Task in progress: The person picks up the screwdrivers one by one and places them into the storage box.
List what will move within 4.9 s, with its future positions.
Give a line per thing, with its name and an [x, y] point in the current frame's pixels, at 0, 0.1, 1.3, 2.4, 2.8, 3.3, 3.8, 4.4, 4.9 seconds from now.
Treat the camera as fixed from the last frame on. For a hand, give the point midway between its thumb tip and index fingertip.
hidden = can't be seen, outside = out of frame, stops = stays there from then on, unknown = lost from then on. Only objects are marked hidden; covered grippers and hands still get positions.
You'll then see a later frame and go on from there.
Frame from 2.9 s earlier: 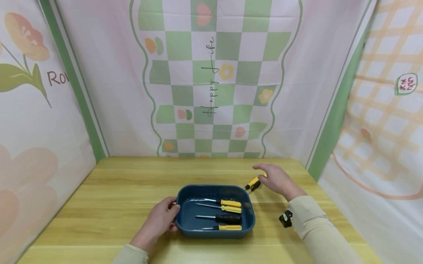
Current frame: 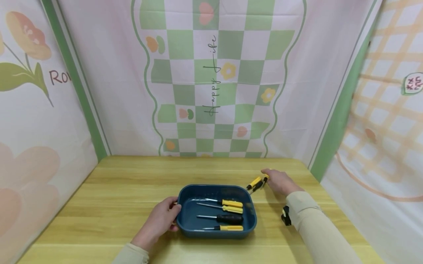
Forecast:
right hand: [274, 175] [274, 175] [274, 179] [274, 179] [275, 181] [276, 181] [276, 182] [278, 184] [279, 187]

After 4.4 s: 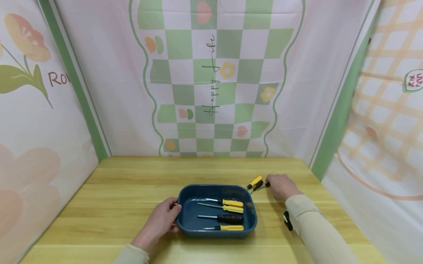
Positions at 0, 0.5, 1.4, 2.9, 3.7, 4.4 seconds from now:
yellow-handled flathead screwdriver: [268, 184] [269, 187] [272, 190] [270, 191] [264, 181] [256, 178]
right hand: [278, 183] [279, 186] [281, 190] [280, 192] [272, 183] [264, 179]

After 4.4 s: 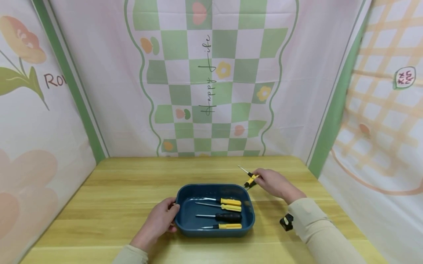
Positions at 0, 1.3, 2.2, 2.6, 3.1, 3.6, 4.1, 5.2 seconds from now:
yellow-handled flathead screwdriver: [253, 176] [238, 180] [234, 187] [232, 189] [230, 191] [227, 196] [226, 201] [222, 212]
right hand: [262, 177] [247, 181] [243, 187] [241, 189] [239, 191] [236, 194] [235, 197] [234, 198]

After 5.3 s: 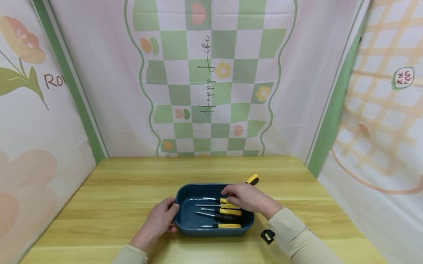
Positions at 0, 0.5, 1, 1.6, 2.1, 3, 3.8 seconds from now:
right hand: [233, 197] [233, 197] [234, 196] [235, 194] [236, 191] stops

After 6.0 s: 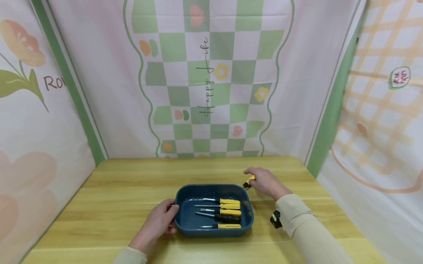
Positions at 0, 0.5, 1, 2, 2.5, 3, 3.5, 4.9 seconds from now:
small black screwdriver: [249, 187] [249, 187] [251, 183] [254, 185] [254, 188] [255, 190] [257, 191] [247, 181]
right hand: [256, 176] [259, 177] [261, 181] [263, 187] [264, 190] [264, 191] [268, 193] [257, 183]

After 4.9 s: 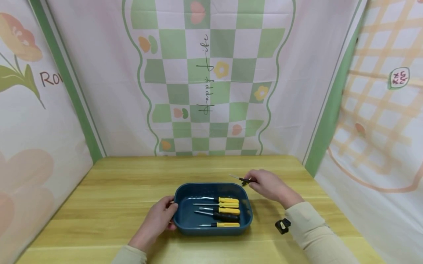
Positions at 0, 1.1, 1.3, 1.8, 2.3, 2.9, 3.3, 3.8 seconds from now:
small black screwdriver: [247, 180] [230, 190] [229, 193] [227, 200] [223, 208] [213, 220] stops
right hand: [256, 182] [243, 191] [241, 194] [238, 198] [234, 202] [233, 199] [233, 199] [236, 195]

